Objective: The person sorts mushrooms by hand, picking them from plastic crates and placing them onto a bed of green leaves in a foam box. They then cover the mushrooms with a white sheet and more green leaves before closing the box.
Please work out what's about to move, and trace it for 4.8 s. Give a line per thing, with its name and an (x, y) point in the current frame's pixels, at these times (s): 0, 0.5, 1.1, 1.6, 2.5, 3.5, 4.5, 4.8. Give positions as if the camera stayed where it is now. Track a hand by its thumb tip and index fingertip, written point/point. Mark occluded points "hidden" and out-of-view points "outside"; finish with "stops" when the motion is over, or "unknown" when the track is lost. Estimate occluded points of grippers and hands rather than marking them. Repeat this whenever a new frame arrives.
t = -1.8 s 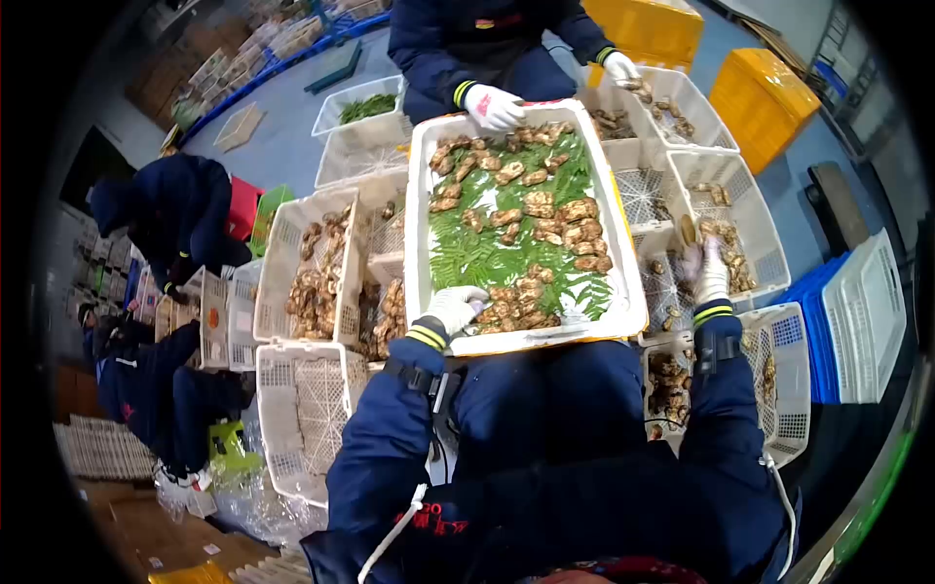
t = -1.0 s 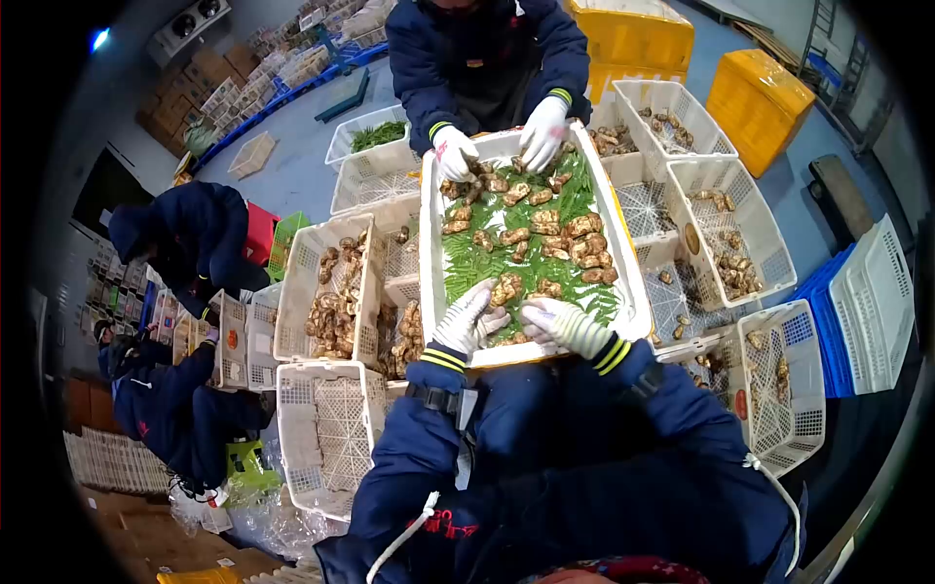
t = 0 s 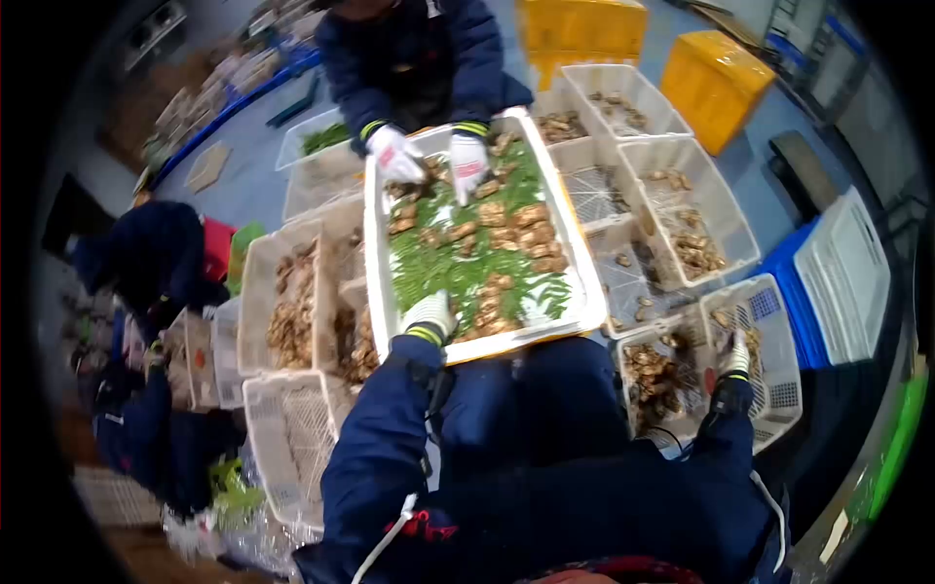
handful of brown mushrooms: (454, 304) (447, 283) (448, 290) (423, 323) (415, 309) stops
left hand: (455, 312)/(444, 302) (452, 294)/(444, 279) (438, 300)/(442, 279) (406, 304)/(411, 286) (398, 292)/(406, 281) stops
right hand: (739, 325)/(732, 323) (745, 319)/(736, 315) (503, 291)/(496, 283) (498, 313)/(468, 297) (497, 324)/(501, 310) (482, 315)/(488, 307) (503, 328)/(512, 311) (500, 327)/(507, 314)

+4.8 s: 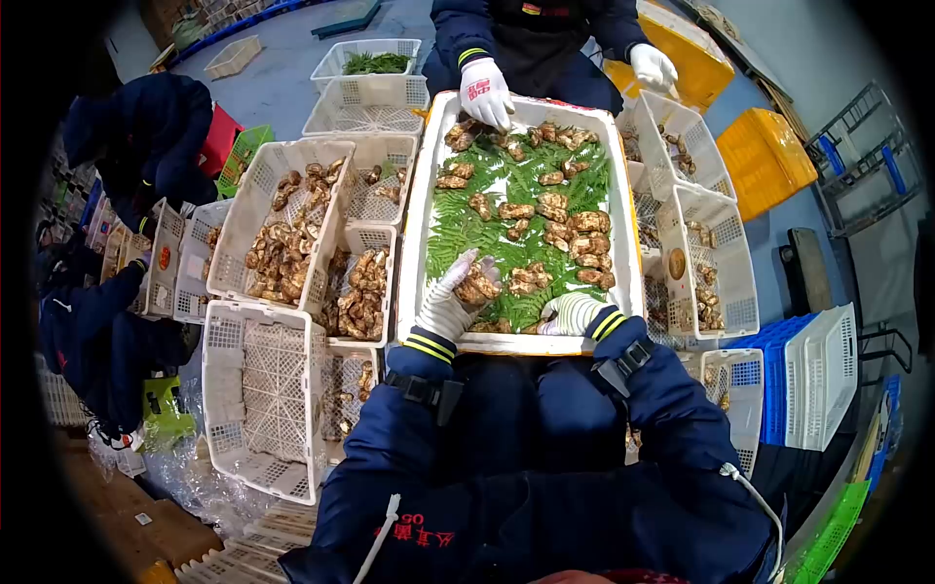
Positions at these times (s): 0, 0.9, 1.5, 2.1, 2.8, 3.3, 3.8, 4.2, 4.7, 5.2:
left hand: (462, 264)/(474, 252) (469, 266)/(492, 255) (465, 267)/(484, 259) (475, 272)/(489, 256) (475, 274)/(488, 261) (477, 275)/(490, 260) (478, 273)/(491, 258) (478, 274)/(493, 259) (478, 280)/(494, 257) (484, 288)/(485, 260)
right hand: (542, 328)/(549, 316) (521, 264)/(506, 238) (485, 283)/(500, 249) (494, 290)/(503, 253) (495, 289)/(503, 256) (494, 290)/(502, 257) (495, 291)/(501, 257) (496, 291)/(502, 254) (492, 293)/(507, 253) (496, 286)/(509, 258)

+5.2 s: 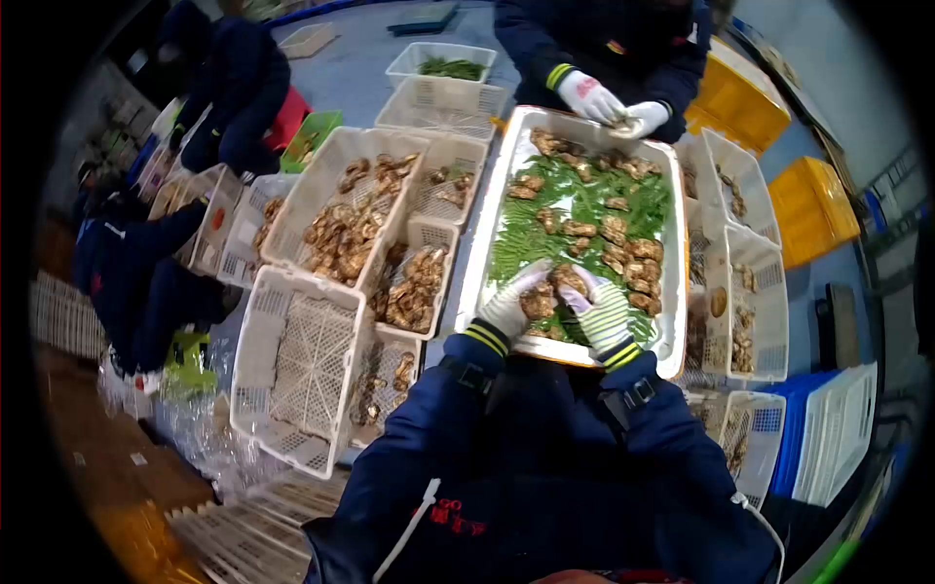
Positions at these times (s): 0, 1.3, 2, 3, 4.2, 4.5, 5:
brown mushroom: (570, 280) (505, 291) (584, 286) (576, 294) (570, 299) (569, 290) (715, 302)
left hand: (548, 293)/(552, 267) (490, 258)/(526, 247) (539, 271)/(563, 268) (502, 258)/(515, 258) (536, 275)/(540, 265) (534, 274)/(533, 258) (536, 273)/(541, 264)
right hand: (561, 292)/(574, 268) (508, 310)/(507, 287) (600, 272)/(578, 267) (582, 299)/(577, 276) (575, 296)/(574, 279) (569, 302)/(572, 292) (724, 316)/(699, 302)

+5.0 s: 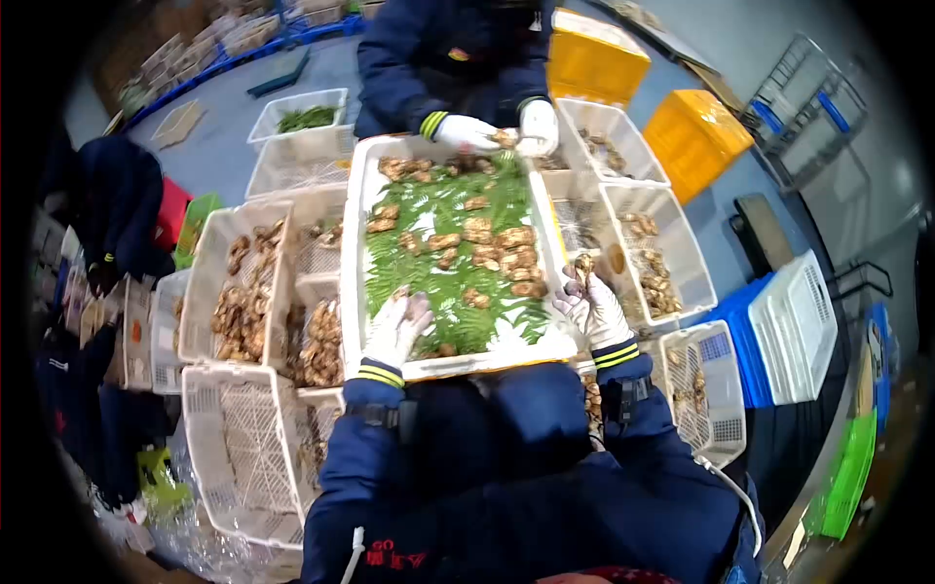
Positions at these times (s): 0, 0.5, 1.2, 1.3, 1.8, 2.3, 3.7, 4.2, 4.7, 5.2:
brown mushroom: (584, 267) (623, 265) hidden hidden hidden hidden hidden hidden hidden hidden
small brown mushroom: (403, 296) (398, 302) (263, 365) (238, 404) hidden hidden hidden hidden hidden hidden
brown mushroom: (476, 298) (476, 298) (473, 294) (475, 289) (467, 294) (384, 320) hidden hidden hidden hidden
thick brown mushroom: hidden (437, 352) (437, 352) (437, 352) (437, 352) (437, 352) (425, 327) (471, 320) (502, 327) (465, 323)
left hand: (400, 301)/(404, 291) (373, 293)/(397, 288) (252, 378)/(255, 358) (228, 409)/(235, 385) (377, 324)/(398, 300) (378, 324)/(377, 306) (414, 344)/(389, 308) (396, 339)/(390, 318) (482, 294)/(515, 314) (429, 303)/(468, 291)
right hand: (598, 278)/(569, 273) (619, 263)/(631, 259) (475, 304)/(475, 283) (476, 296)/(479, 276) (485, 288)/(460, 278) (436, 297)/(431, 284) (444, 317)/(449, 292) (471, 334)/(470, 301) (518, 339)/(500, 286) (498, 344)/(503, 312)

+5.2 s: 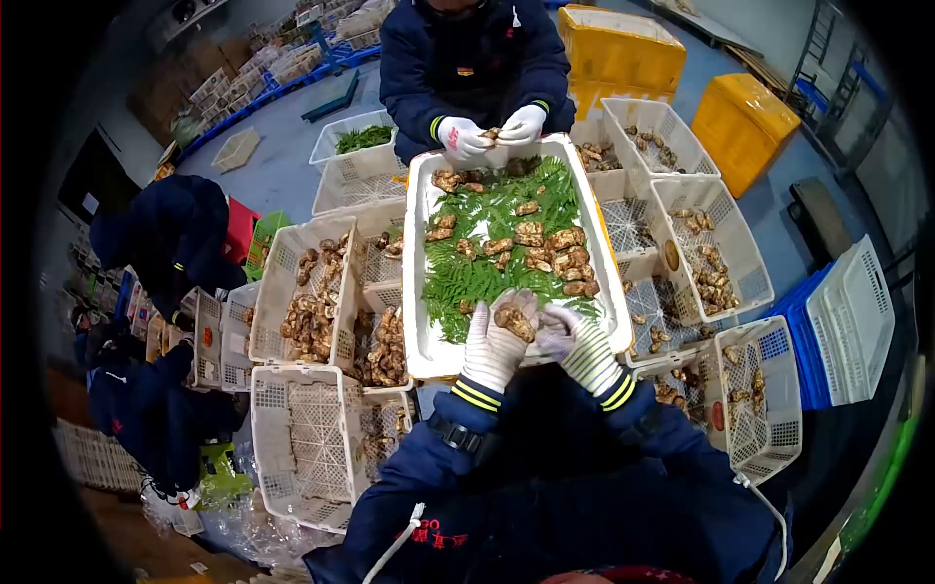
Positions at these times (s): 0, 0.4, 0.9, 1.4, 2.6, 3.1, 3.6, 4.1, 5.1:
thick brown mushroom: (514, 321) (526, 323) (507, 318) (734, 355) hidden hidden hidden hidden hidden
small brown mushroom: (466, 307) (466, 307) (466, 307) (466, 307) (475, 307) (514, 305) (704, 269) hidden hidden
round-capped brown mushroom: hidden hidden hidden (580, 283) (580, 283) (580, 283) (580, 283) (569, 260) (481, 291)
left hand: (475, 302)/(512, 289) (540, 334)/(527, 296) (467, 307)/(504, 291) (451, 308)/(442, 278) (467, 306)/(468, 295) (511, 313)/(517, 274) (507, 301)/(512, 291) (497, 293)/(506, 290) (492, 288)/(507, 292)
right hand: (539, 338)/(546, 309) (529, 349)/(537, 315) (559, 327)/(560, 305) (749, 357)/(741, 353) (571, 289)/(566, 282) (522, 297)/(514, 314) (716, 263)/(699, 266) (565, 281)/(568, 282) (560, 280)/(562, 273)

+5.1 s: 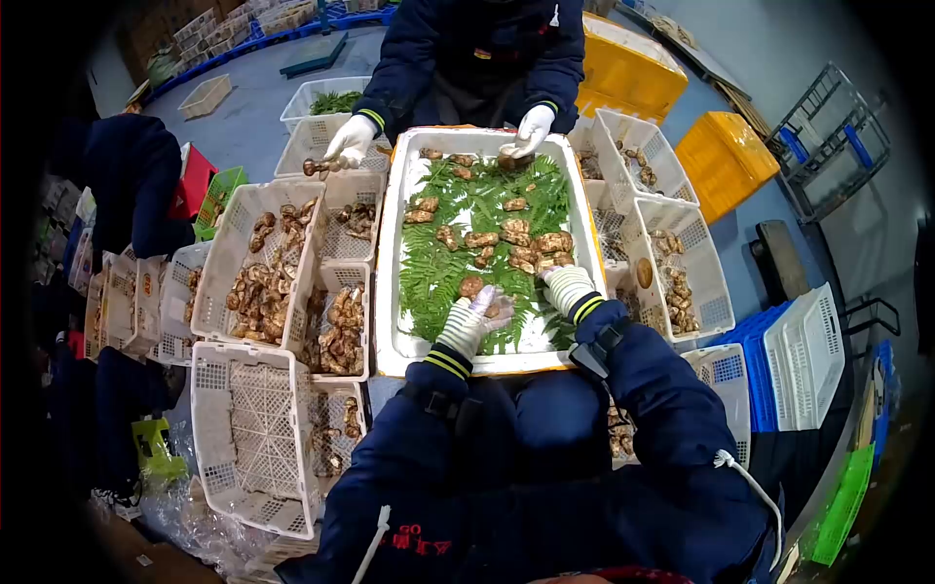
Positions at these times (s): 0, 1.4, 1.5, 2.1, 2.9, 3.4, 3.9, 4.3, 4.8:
round-capped brown mushroom: (473, 288) (463, 295) (463, 294) (478, 294) (515, 282) (679, 281) hidden hidden hidden
brown mushroom: (549, 266) (504, 287) (503, 285) (501, 278) (531, 271) (685, 275) hidden hidden hidden
large brown mushroom: hidden hidden hidden (557, 263) (557, 263) (557, 263) (557, 263) (541, 269) (401, 310)
left hand: (488, 286)/(500, 292) (485, 297)/(487, 281) (484, 294)/(488, 279) (451, 275)/(491, 270) (448, 276)/(480, 267) (460, 278)/(484, 277) (466, 280)/(484, 281) (479, 283)/(491, 281) (381, 314)/(396, 291)
right hand: (548, 285)/(550, 278) (514, 302)/(517, 264) (514, 303)/(516, 274) (500, 294)/(512, 275) (543, 293)/(537, 273) (686, 276)/(688, 276) (551, 256)/(552, 252) (538, 286)/(533, 262) (511, 263)/(516, 247)

